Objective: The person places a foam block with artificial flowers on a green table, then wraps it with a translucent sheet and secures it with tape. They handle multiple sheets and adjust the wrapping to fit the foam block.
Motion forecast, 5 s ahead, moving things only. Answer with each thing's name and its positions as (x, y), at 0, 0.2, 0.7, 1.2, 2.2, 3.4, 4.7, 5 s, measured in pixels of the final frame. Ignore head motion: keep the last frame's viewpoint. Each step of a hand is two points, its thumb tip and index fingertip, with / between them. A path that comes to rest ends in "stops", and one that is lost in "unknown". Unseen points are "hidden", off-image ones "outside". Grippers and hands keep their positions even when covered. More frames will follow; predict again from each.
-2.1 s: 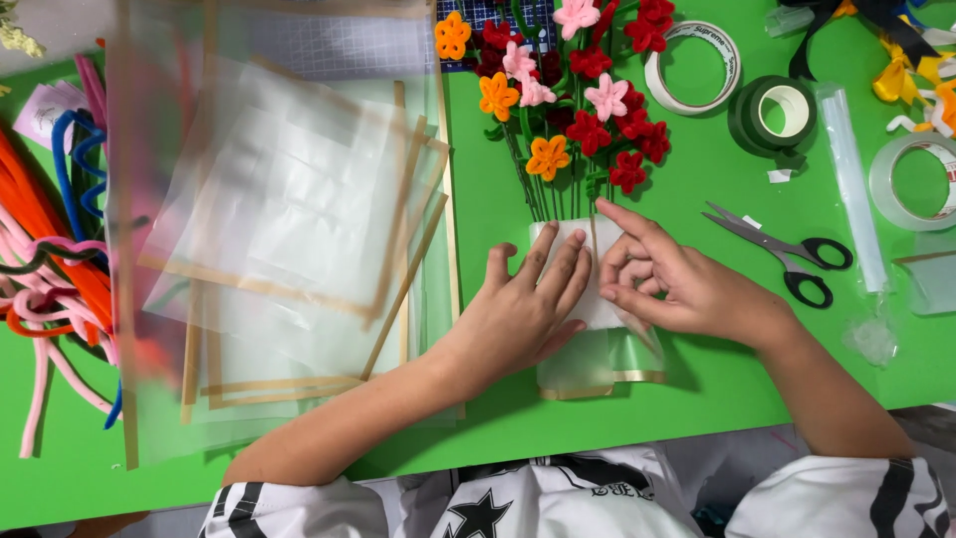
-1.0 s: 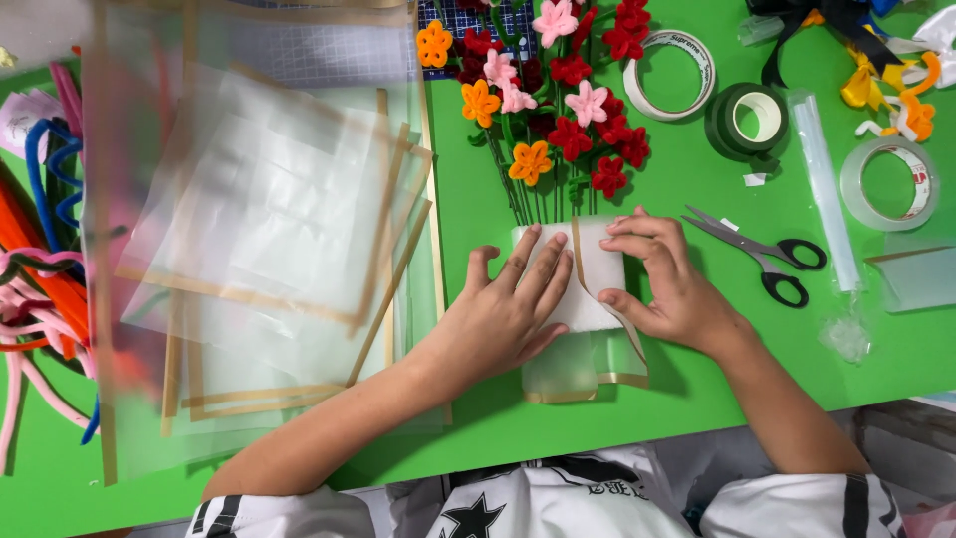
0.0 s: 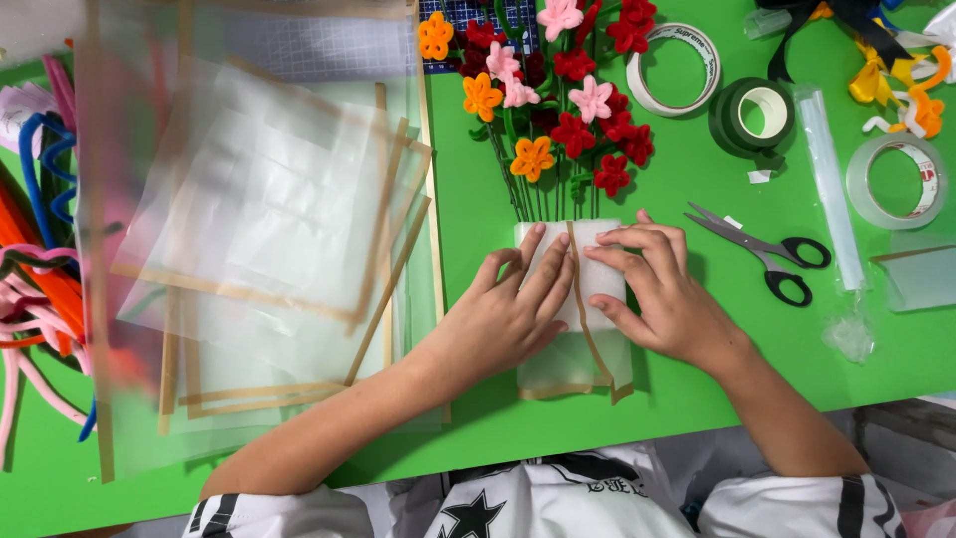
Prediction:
left hand: (568, 316)/(570, 259) (565, 314)/(575, 262) (566, 317)/(574, 255) (567, 316)/(575, 252) (572, 319)/(578, 252) (574, 318)/(577, 252) (554, 335)/(564, 296) (548, 339)/(555, 301)
right hand: (591, 300)/(592, 251) (590, 300)/(592, 251) (637, 315)/(633, 254) (612, 391)/(621, 390) (607, 395)/(589, 374) (595, 281)/(574, 228) (586, 284)/(578, 226) (585, 281)/(579, 226)

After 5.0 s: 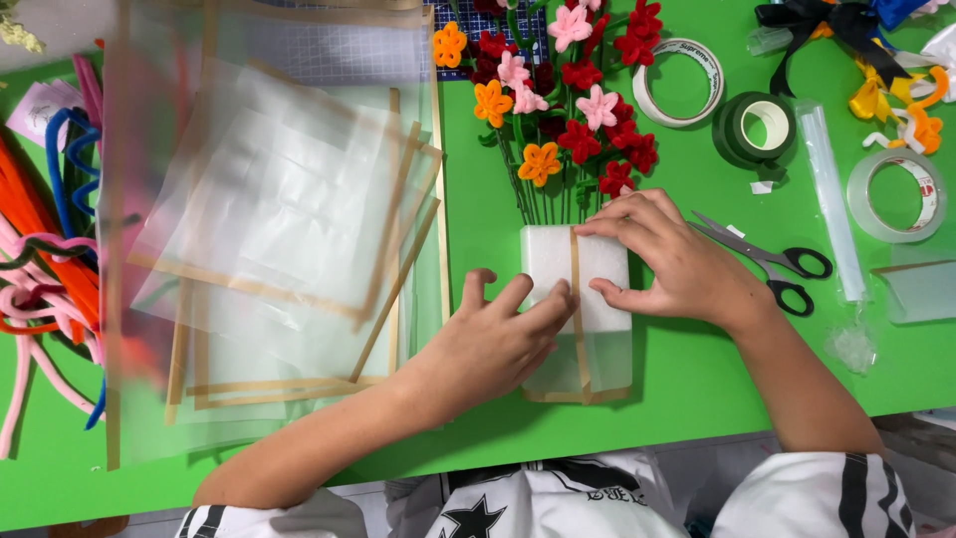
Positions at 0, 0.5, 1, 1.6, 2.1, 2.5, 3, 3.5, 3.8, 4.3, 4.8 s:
right hand: (588, 285)/(582, 231) (602, 280)/(592, 232) (641, 472)/(625, 484) (574, 483)/(572, 487) (586, 454)/(578, 439) outside outside outside outside outside outside

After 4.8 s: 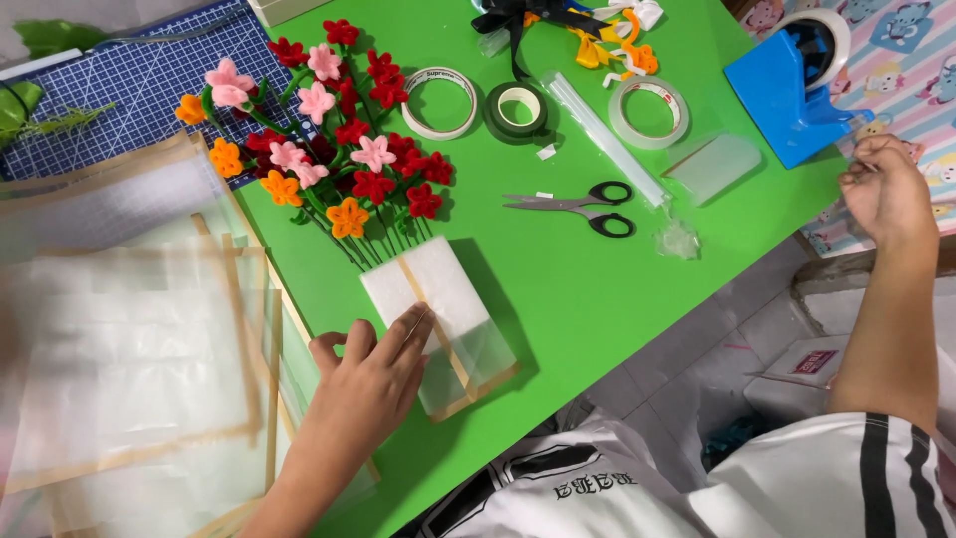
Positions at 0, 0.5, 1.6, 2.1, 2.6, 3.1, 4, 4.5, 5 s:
piece of clear tape: (857, 140) (835, 180) (403, 260) (398, 269) (402, 263) (405, 262) (405, 266) stops
left hand: (420, 354)/(423, 311) (421, 353)/(421, 309) (407, 348)/(412, 326) (408, 349)/(413, 327) (412, 349)/(413, 327) (407, 348)/(416, 311) stops
right hand: (863, 159)/(873, 152) (847, 175)/(859, 170) (424, 266)/(418, 250) (419, 273)/(407, 266) (434, 246)/(411, 245) (492, 250)/(417, 261) (478, 271)/(415, 266) (461, 288)/(395, 277) (464, 283)/(409, 274)

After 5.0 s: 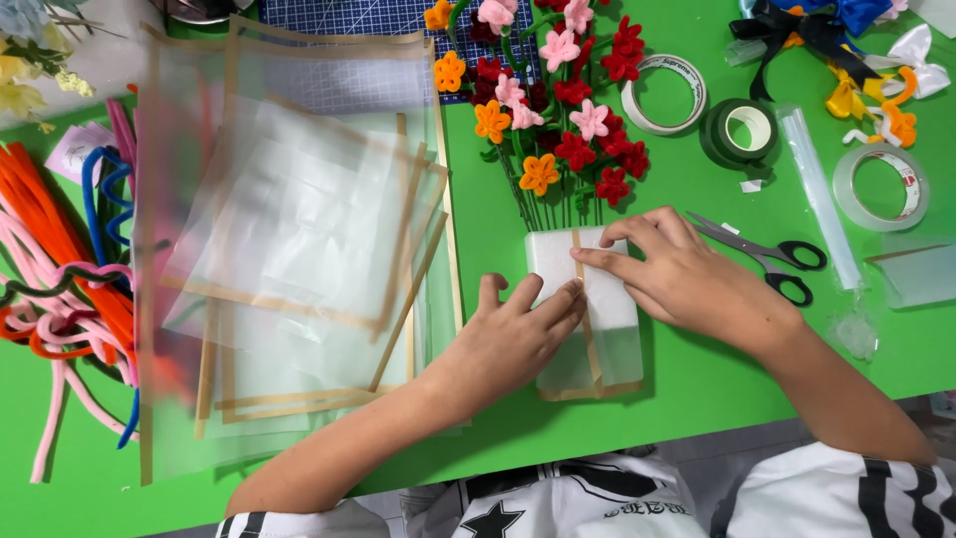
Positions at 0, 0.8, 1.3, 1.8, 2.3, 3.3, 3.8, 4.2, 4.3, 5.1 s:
left hand: (550, 321)/(578, 294) (555, 321)/(583, 294) (548, 345)/(563, 319) (552, 361)/(578, 330) (552, 358)/(570, 336) (567, 377)/(589, 339) (566, 375)/(594, 327) (558, 382)/(592, 330) stops
right hand: (626, 284)/(579, 252) (660, 286)/(619, 247) (633, 366)/(608, 332) (613, 376)/(605, 313) (613, 374)/(598, 322) (612, 364)/(615, 303) (631, 387)/(646, 306) outside outside outside

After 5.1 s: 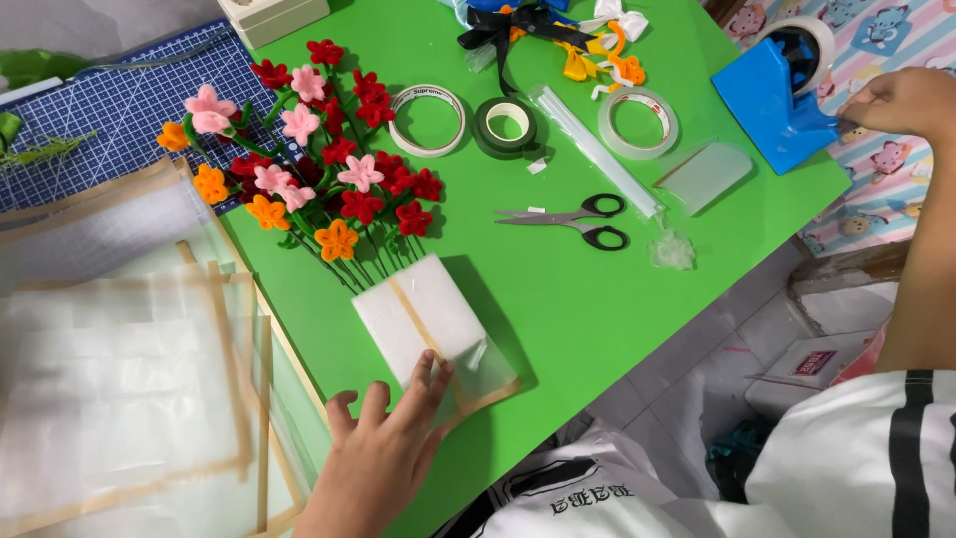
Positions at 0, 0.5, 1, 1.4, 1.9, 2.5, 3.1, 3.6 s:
piece of clear tape: hidden (844, 98) (859, 115) (881, 165) (844, 172) (653, 232) (437, 337) (438, 342)
right hand: (832, 110)/(853, 113) (854, 93)/(857, 104) (873, 105)/(873, 118) (879, 150)/(879, 150) (841, 172)/(853, 164) (655, 230)/(643, 222) (454, 338)/(461, 327) (449, 337)/(457, 323)

